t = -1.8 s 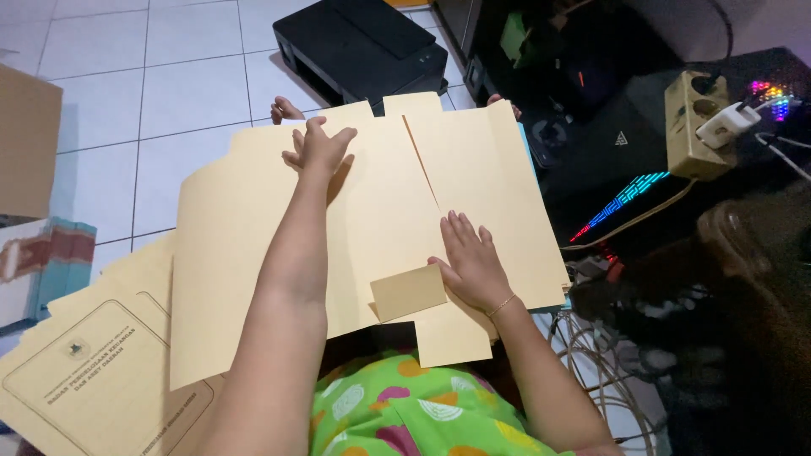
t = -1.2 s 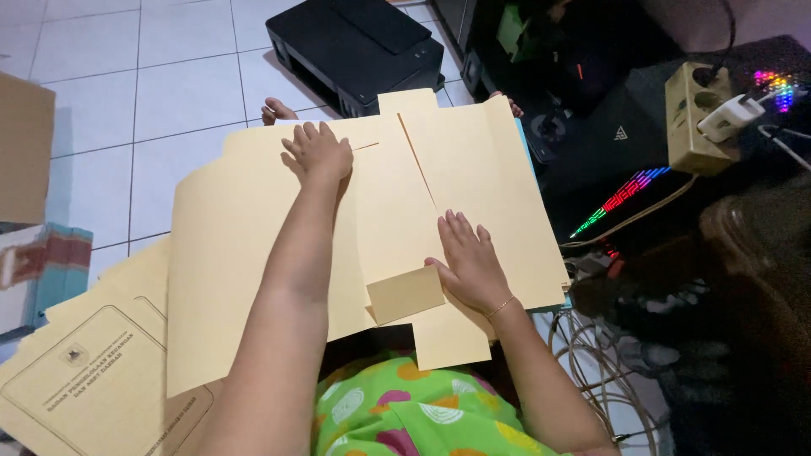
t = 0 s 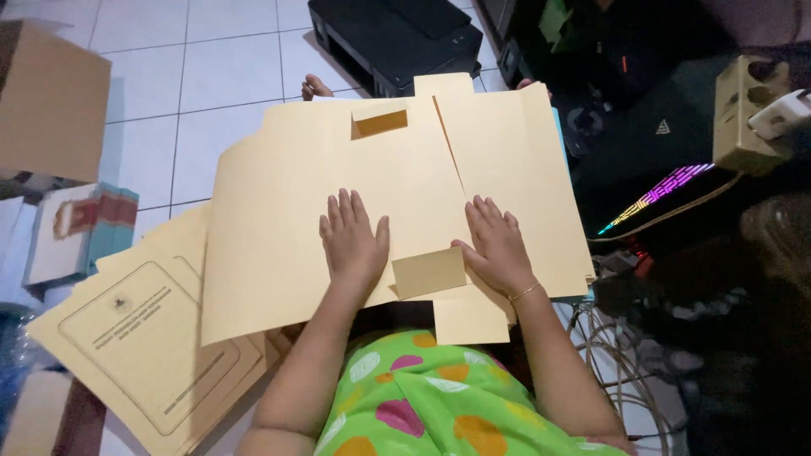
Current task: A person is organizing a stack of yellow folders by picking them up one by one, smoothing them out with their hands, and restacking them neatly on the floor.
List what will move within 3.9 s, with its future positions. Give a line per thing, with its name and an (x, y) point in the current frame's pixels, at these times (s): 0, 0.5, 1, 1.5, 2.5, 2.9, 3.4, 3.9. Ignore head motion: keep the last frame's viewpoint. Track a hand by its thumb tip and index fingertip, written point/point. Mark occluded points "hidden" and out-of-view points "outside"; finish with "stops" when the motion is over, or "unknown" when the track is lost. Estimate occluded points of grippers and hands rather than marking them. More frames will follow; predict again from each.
yellow printed folder: (355, 205) (346, 209) (368, 203) (425, 186) (418, 230) (424, 229) (419, 223) (426, 228)
left hand: (383, 218)/(354, 198) (172, 322)/(195, 318) (210, 223)/(271, 197) (446, 250)/(429, 207) (435, 299)/(424, 249) (439, 293)/(423, 244) (394, 218)/(377, 194) (384, 223)/(365, 199)
right hand: (458, 243)/(468, 205) (458, 240)/(466, 207) (497, 219)/(485, 196) (563, 212)/(526, 180) (373, 179)/(388, 149) (442, 171)/(460, 148) (418, 309)/(420, 265) (425, 146)/(441, 124)

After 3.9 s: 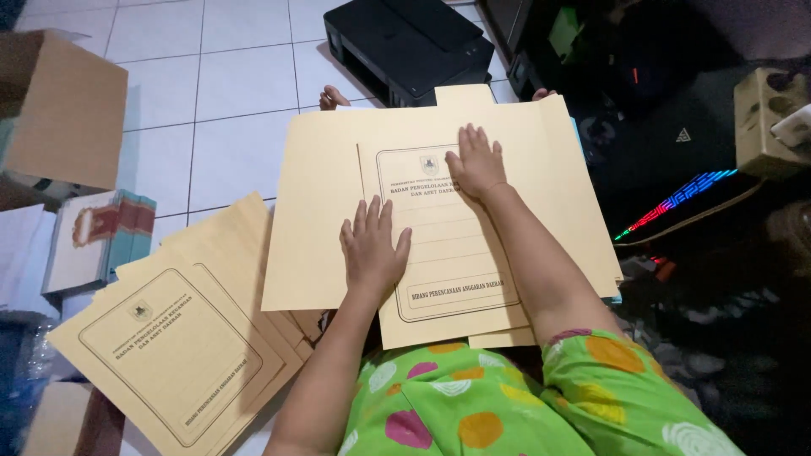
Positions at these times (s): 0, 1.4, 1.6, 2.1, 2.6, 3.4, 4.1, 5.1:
left hand: (407, 231)/(387, 206) (403, 229)/(382, 205) (403, 228)/(383, 204) (402, 231)/(382, 204) (401, 230)/(382, 202) (411, 199)/(374, 175) (462, 213)/(453, 166) (468, 313)/(456, 260)
right hand: (446, 152)/(461, 130) (454, 167)/(480, 143) (470, 234)/(493, 205) (422, 279)/(423, 238) (462, 177)/(479, 153) (473, 232)/(492, 202) stops

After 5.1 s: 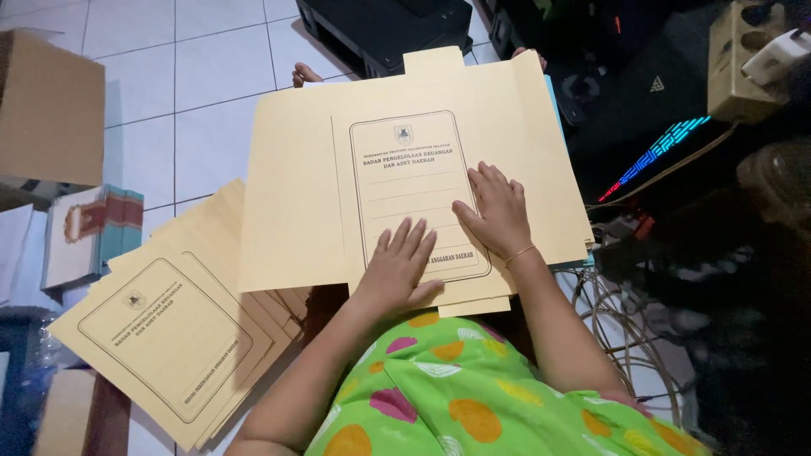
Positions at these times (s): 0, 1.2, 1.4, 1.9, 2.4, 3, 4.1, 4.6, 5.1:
yellow printed folder: (416, 200) (418, 203) (418, 207) (419, 202) (417, 196) (320, 217) (165, 344) (172, 335) (172, 335)
yellow printed folder: (327, 180) (327, 180) (327, 180) (327, 180) (327, 180) (327, 180) (327, 180) (401, 189) (396, 189)
left hand: (445, 286)/(433, 235) (444, 267)/(442, 211) (433, 177)/(415, 137) (411, 245)/(375, 213) (360, 296)/(359, 289) (274, 351)/(275, 336) (123, 376)/(66, 385) (392, 221)/(363, 178) (388, 231)/(359, 198)
right hand: (451, 202)/(469, 173) (455, 202)/(473, 176) (454, 205)/(472, 179) (452, 203)/(472, 178) (494, 268)/(510, 248) (409, 276)/(423, 244) (225, 360)/(207, 326) (488, 198)/(526, 164) (469, 210)/(501, 186)

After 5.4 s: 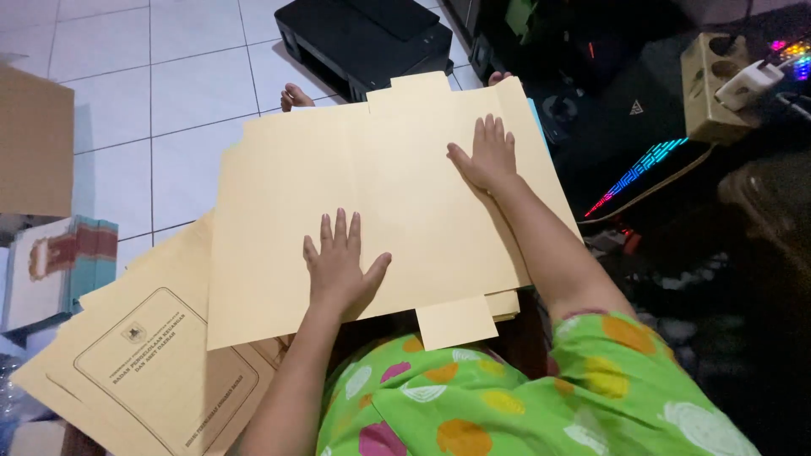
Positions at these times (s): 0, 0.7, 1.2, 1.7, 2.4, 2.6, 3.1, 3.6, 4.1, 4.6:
yellow printed folder: (387, 205) (388, 209) (377, 206) (370, 211) (365, 213) (371, 213) (365, 212) (365, 211) (360, 199) (361, 201)
right hand: (449, 142)/(479, 122) (485, 277)/(517, 244) (450, 129)/(484, 105) (456, 224)/(479, 192) (445, 180)/(474, 155) (432, 124)/(461, 103) (470, 237)/(498, 210) (441, 169)/(468, 143) (489, 304)/(490, 260) (451, 259)/(486, 224)

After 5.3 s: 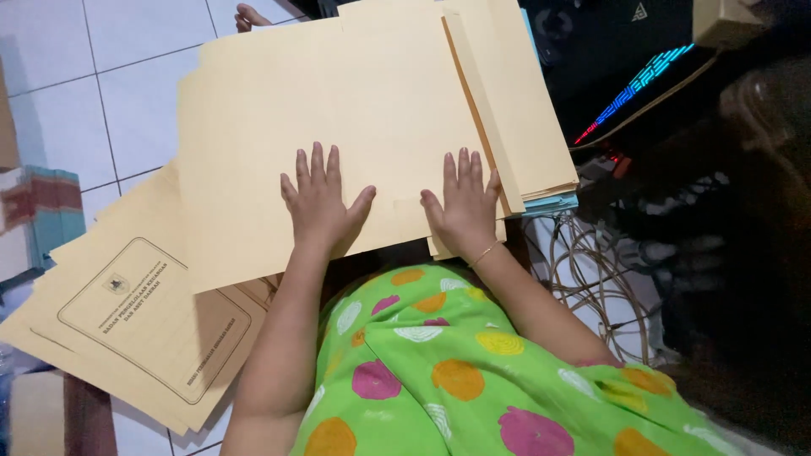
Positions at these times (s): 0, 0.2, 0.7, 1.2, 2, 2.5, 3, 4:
yellow printed folder: (352, 139) (347, 145) (347, 176) (352, 182) (349, 188) (350, 189) (347, 187) (374, 166)
left hand: (372, 188)/(333, 154) (368, 191)/(330, 157) (365, 223)/(330, 184) (378, 81)/(344, 53) (422, 74)/(396, 51) (429, 83)/(422, 60) (373, 159)/(335, 143) (251, 208)/(303, 139)
right hand: (423, 192)/(449, 157) (364, 227)/(372, 184) (459, 153)/(474, 123) (452, 170)/(468, 141) (442, 173)/(467, 141) (442, 177)/(467, 142) (441, 179)/(466, 143) (458, 160)/(467, 135)

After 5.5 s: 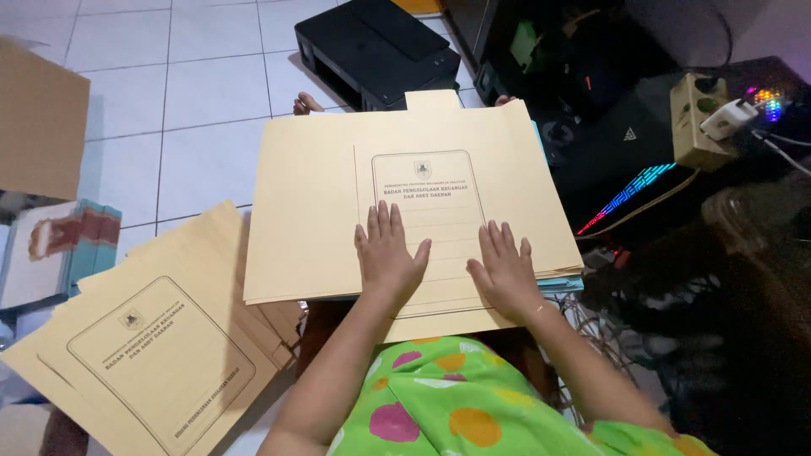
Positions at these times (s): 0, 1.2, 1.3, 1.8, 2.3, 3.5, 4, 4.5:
left hand: (427, 240)/(394, 211) (414, 240)/(397, 217) (414, 241)/(398, 218) (406, 236)/(397, 218) (408, 237)/(397, 220) (413, 237)/(394, 213) (437, 177)/(414, 149) (405, 228)/(362, 206)
right hand: (469, 261)/(482, 231) (476, 273)/(485, 241) (476, 291)/(490, 256) (403, 208)/(401, 180) (450, 212)/(460, 187) (437, 168)/(450, 147) (464, 267)/(477, 237) (462, 264)/(474, 236)

